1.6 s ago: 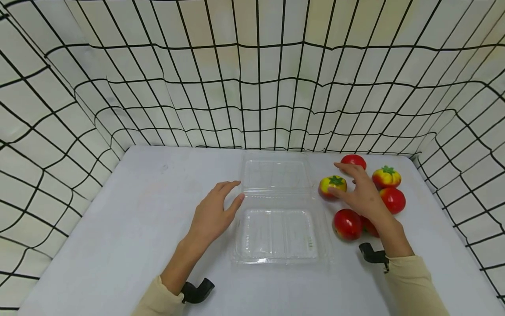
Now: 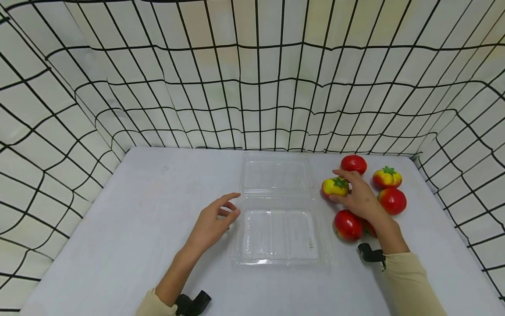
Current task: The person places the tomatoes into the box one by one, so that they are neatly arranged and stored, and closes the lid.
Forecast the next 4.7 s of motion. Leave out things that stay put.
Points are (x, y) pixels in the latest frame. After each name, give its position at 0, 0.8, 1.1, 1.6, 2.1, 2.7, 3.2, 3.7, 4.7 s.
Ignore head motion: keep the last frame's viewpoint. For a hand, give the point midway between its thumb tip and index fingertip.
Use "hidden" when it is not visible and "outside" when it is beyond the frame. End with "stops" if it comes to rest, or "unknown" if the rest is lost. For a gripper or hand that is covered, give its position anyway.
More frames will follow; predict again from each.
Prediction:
red and yellow tomato: (335, 189) (336, 183) (335, 181) (329, 178) (321, 179) (313, 182) (304, 185) (295, 190) (285, 196)
right hand: (321, 184) (324, 181) (321, 177) (318, 175) (309, 176) (302, 179) (294, 182) (286, 188) (276, 195)

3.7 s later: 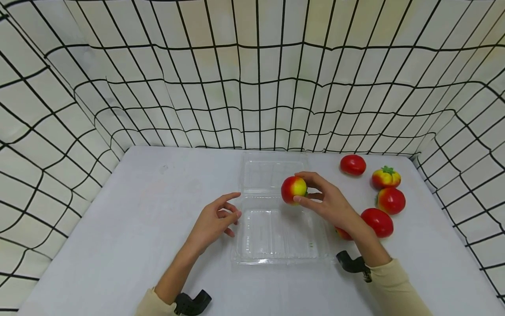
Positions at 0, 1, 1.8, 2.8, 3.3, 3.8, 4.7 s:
red and yellow tomato: (294, 190) (285, 196) (276, 199) (267, 204) (263, 208) (259, 211) (255, 213)
right hand: (286, 188) (275, 194) (267, 198) (259, 203) (255, 206) (251, 209) (244, 212)

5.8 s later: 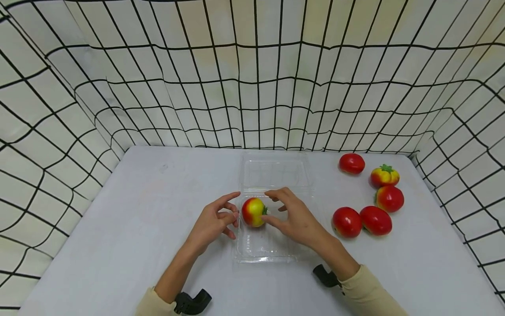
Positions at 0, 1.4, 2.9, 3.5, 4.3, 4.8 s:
right hand: (253, 205) (289, 196) (318, 203) (323, 208) (329, 213) (330, 219)

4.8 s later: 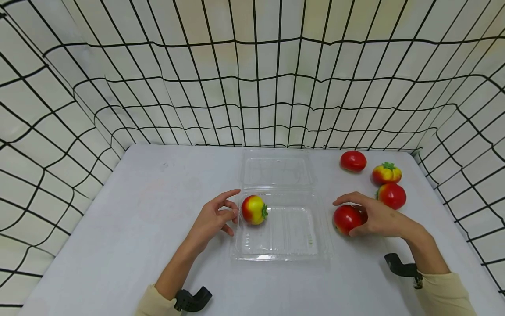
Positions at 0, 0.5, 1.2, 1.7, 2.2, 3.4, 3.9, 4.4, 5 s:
red tomato with yellow top: (347, 220) (345, 217) (342, 203) (339, 198) (332, 195) (324, 191) (322, 191) (318, 189) (311, 187)
right hand: (331, 218) (330, 215) (328, 200) (324, 193) (318, 191) (308, 187) (303, 188) (299, 184) (293, 185)

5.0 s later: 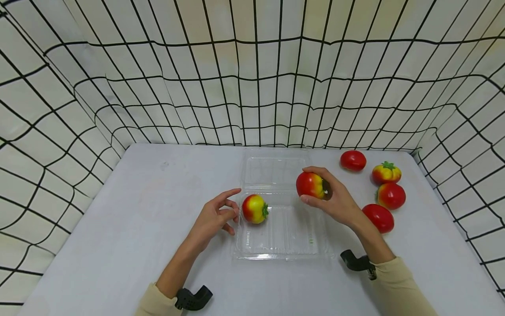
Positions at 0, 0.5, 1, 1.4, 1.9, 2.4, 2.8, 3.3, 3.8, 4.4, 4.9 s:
red tomato with yellow top: (311, 186) (304, 187) (298, 188) (293, 190) (289, 191) (284, 195) (281, 201) (279, 204) (278, 206) (279, 209) (279, 210)
right hand: (293, 185) (292, 181) (287, 185) (281, 186) (277, 189) (274, 192) (271, 198) (269, 201) (268, 204) stops

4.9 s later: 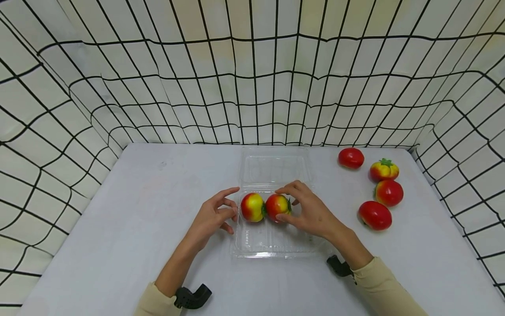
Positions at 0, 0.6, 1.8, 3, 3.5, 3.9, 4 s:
right hand: (266, 206) (277, 202) (314, 193) (341, 195) (356, 194) (362, 196) (364, 197)

